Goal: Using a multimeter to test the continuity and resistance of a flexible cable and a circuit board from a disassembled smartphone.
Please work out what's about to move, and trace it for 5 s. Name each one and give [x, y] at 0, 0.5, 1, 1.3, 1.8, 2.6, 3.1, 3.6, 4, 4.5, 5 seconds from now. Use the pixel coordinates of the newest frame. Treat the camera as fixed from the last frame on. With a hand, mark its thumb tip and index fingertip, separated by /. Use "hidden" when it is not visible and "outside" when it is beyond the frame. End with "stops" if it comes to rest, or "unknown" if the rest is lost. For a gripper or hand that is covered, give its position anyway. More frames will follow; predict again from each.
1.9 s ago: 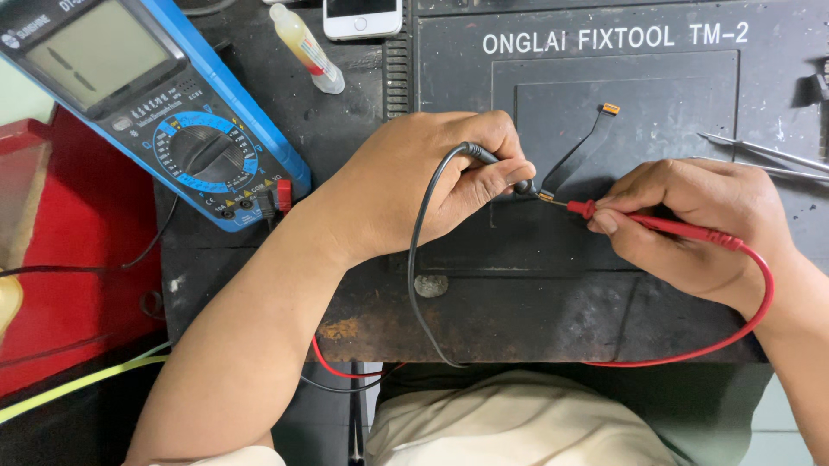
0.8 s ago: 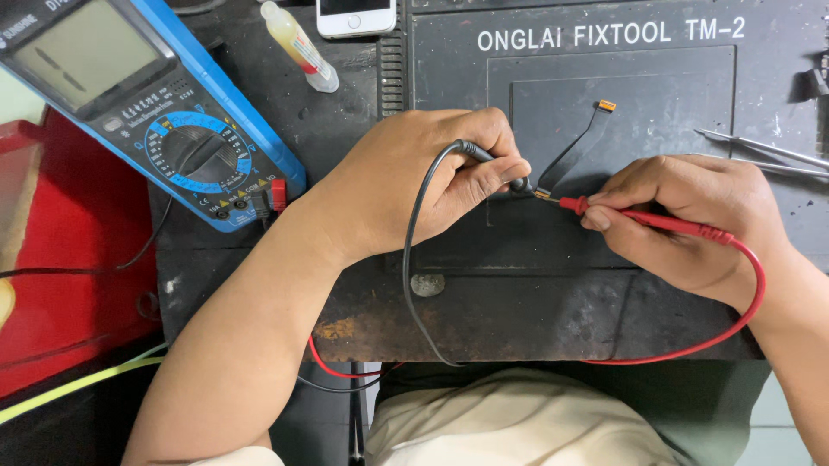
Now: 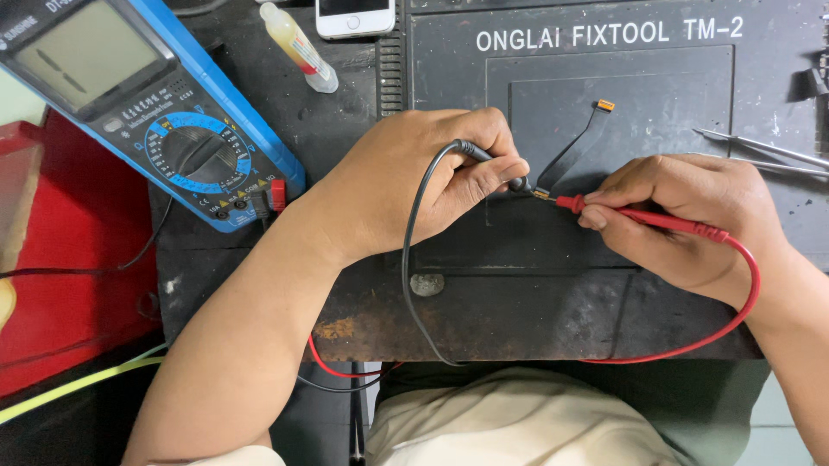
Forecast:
black multimeter probe: [495, 166] [495, 164] [495, 164] [497, 163] [481, 134] [466, 133] [482, 111] [484, 109] [480, 110] stops
red multimeter probe: [632, 216] [632, 215] [632, 215] [635, 214] [726, 151] [752, 79] [782, 91] stops
black flex cable with gold connectors: [573, 148] [573, 148] [585, 152] [590, 156] stops
left hand: [517, 167]/[508, 172] [516, 165]/[508, 170] [519, 166]/[507, 172] [520, 164]/[510, 175] [504, 142]/[516, 137] [424, 134]/[496, 102] [464, 133]/[474, 113] [471, 143]/[464, 134] [473, 146]/[475, 133] [469, 144]/[472, 130] [471, 142]/[477, 123]
right hand: [586, 216]/[604, 209] [588, 215]/[604, 211] [586, 216]/[605, 209] [589, 215]/[606, 209] [661, 141]/[670, 135] outside/[802, 5] outside outside outside outside outside

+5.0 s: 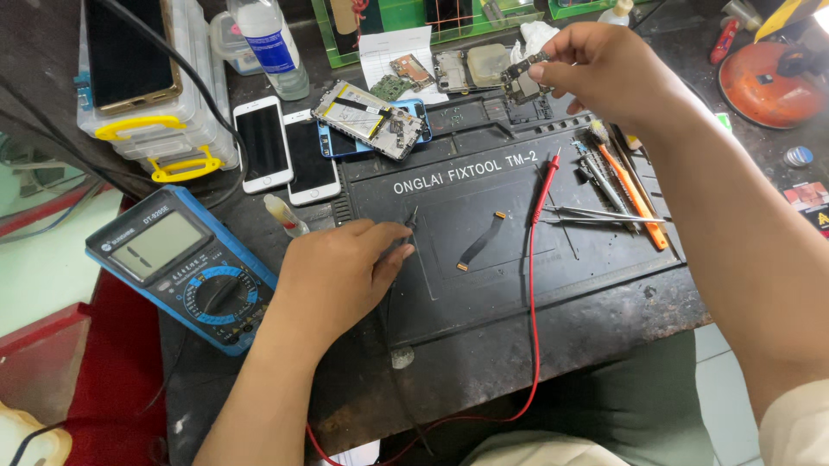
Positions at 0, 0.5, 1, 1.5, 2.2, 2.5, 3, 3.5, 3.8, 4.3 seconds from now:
red multimeter probe: [545, 186] [545, 186] [545, 186] [545, 186] [544, 179] [540, 180] [538, 214] [500, 227] [493, 235] [488, 251]
black flex cable with gold connectors: [482, 241] [482, 241] [482, 241] [482, 241] [482, 241] [482, 241] [482, 241] [448, 246] [442, 249] [436, 249]
small phone circuit board with metal shields: [527, 79] [480, 178] [489, 178] stops
left hand: [403, 247]/[404, 236] [433, 246]/[417, 195] [419, 236]/[410, 219] [371, 237]/[409, 231] [400, 232]/[423, 229] [411, 234]/[423, 223] [396, 232]/[409, 224] stops
right hand: [533, 68]/[547, 71] [506, 180]/[498, 161] [521, 174]/[518, 185] [503, 210]/[491, 204] [563, 177]/[531, 177] [551, 180]/[539, 180] [523, 245]/[523, 244] [475, 265]/[492, 253] [466, 267]/[485, 263] [474, 274]/[480, 280]

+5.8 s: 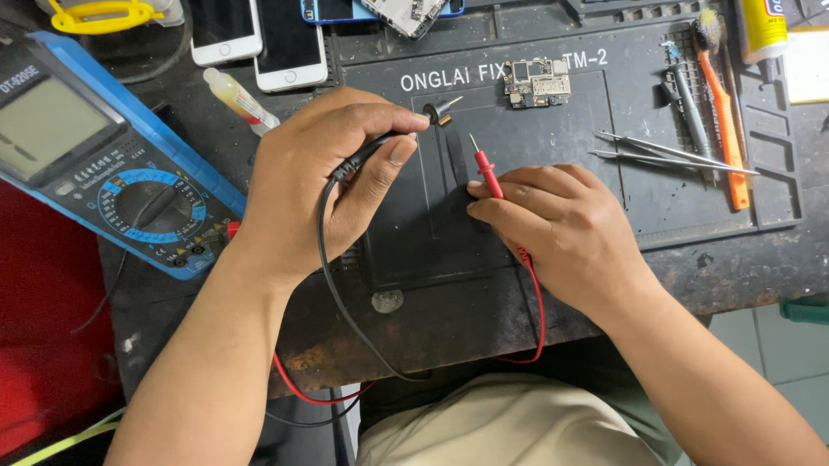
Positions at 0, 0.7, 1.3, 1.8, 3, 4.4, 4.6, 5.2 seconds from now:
black multimeter probe: [389, 138] [424, 183] [424, 187] [425, 188] [425, 191] stops
red multimeter probe: [499, 197] [543, 255] [532, 253] [532, 254] [569, 254] [533, 254] [543, 255] [562, 228]
left hand: [408, 140]/[422, 129] [445, 187]/[446, 187] [447, 188]/[449, 192] [449, 192]/[448, 192] [446, 192]/[445, 199] [441, 192]/[443, 197] [439, 202]/[446, 195] [433, 200]/[444, 205]
right hand: [496, 202]/[476, 211] [518, 242]/[535, 247] [510, 242]/[528, 247] [510, 243]/[526, 245] [545, 231]/[561, 240] [511, 246]/[528, 247] [517, 244]/[531, 239] [540, 225]/[545, 217]

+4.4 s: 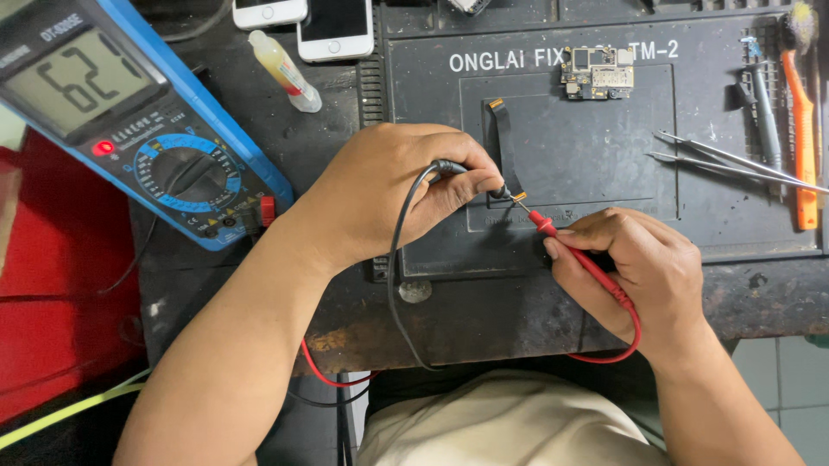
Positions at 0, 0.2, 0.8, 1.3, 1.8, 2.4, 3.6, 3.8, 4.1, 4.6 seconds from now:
red multimeter probe: [576, 254] [584, 255] [600, 228] [663, 194] [635, 255] [589, 249] [612, 233] [607, 232] [604, 237] [591, 242]
right hand: [552, 243]/[571, 246] [556, 242]/[572, 238] [577, 223]/[583, 215] [664, 241]/[656, 223] [610, 229]/[637, 246] [565, 242]/[578, 237] [583, 224]/[592, 219] [580, 224]/[589, 218] [577, 229]/[588, 220] [570, 235]/[580, 226]

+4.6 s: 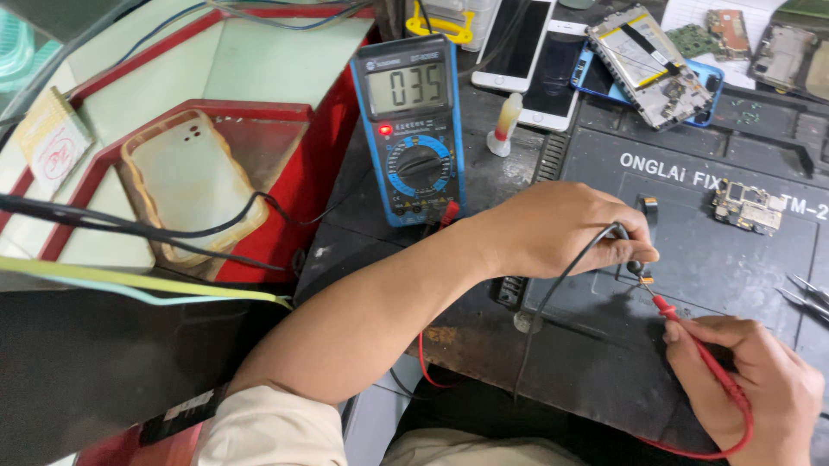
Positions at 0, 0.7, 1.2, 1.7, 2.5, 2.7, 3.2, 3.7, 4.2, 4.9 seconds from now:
left hand: [651, 256]/[641, 263] [634, 252]/[641, 263] [640, 252]/[642, 262] [636, 251]/[643, 263] [639, 252]/[641, 262] [641, 251]/[642, 261] [639, 251]/[641, 263] [648, 257]/[642, 262] stops

